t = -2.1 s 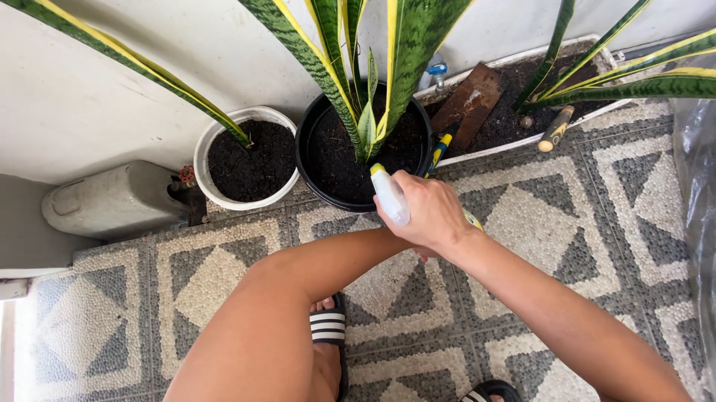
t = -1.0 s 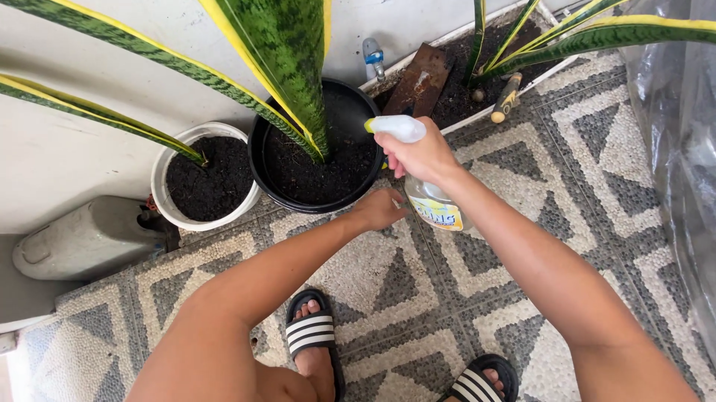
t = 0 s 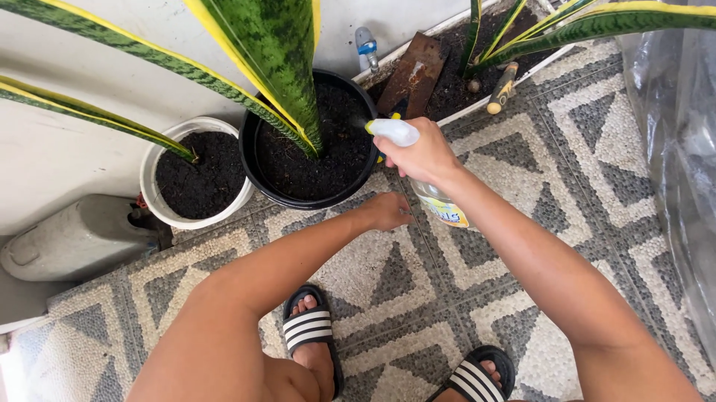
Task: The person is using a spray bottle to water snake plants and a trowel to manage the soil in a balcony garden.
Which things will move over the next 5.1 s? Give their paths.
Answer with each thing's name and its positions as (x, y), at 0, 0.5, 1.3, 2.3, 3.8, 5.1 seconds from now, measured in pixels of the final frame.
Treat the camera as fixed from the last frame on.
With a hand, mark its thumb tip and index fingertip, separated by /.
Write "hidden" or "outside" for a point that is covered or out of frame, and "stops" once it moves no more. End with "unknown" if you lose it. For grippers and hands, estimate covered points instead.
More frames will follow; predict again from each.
clear spray bottle with white trigger head: (428, 180) (435, 185) (438, 177) (374, 245) (260, 258) (233, 252)
left hand: (412, 223)/(407, 212) (406, 218)/(402, 205) (407, 191)/(403, 178) (374, 245)/(366, 224) (273, 209)/(270, 223) (249, 209)/(250, 205)
right hand: (376, 141)/(378, 143) (380, 148)/(385, 149) (397, 134)/(392, 135) (317, 232)/(331, 205) (296, 265)/(303, 237) (298, 273)/(299, 239)

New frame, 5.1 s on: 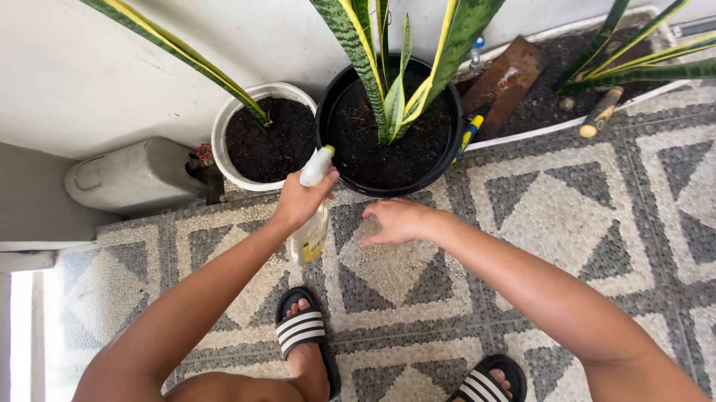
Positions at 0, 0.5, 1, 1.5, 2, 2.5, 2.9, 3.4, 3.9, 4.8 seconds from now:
clear spray bottle with white trigger head: (311, 212) (318, 200) (324, 198) (315, 206) (317, 206) (333, 215) (345, 226) (352, 233) (317, 245) (347, 215)
left hand: (336, 177)/(334, 173) (346, 157)/(342, 161) (352, 152)/(348, 155) (342, 158)/(339, 163) (344, 156)/(338, 165) (368, 174)/(363, 175) (387, 184)/(382, 184) (399, 188)/(390, 183) (359, 201)/(351, 196) (382, 169)/(378, 170)
right hand: (364, 246)/(367, 216) (361, 264)/(362, 230) (362, 245)/(366, 211) (360, 249)/(363, 214) (369, 247)/(374, 213) (400, 244)/(408, 213) (439, 225)/(451, 202) (445, 225)/(458, 203) (428, 227)/(441, 208) (417, 224)/(431, 213)

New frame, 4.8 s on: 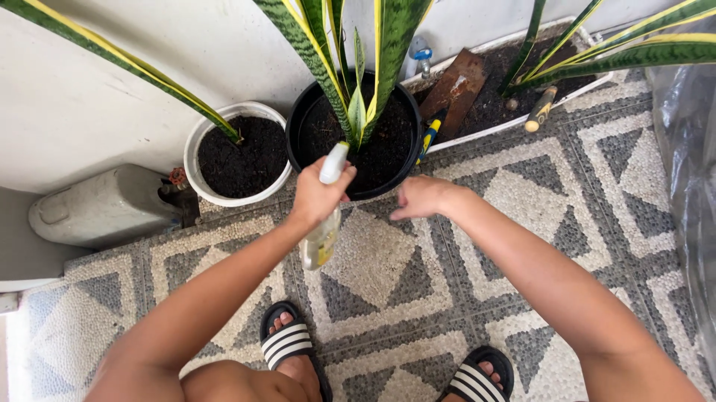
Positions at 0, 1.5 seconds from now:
clear spray bottle with white trigger head: (323, 218) (476, 172)
left hand: (352, 170)/(349, 171) (422, 210)/(406, 194)
right hand: (392, 220)/(404, 209) (450, 127)/(448, 129)

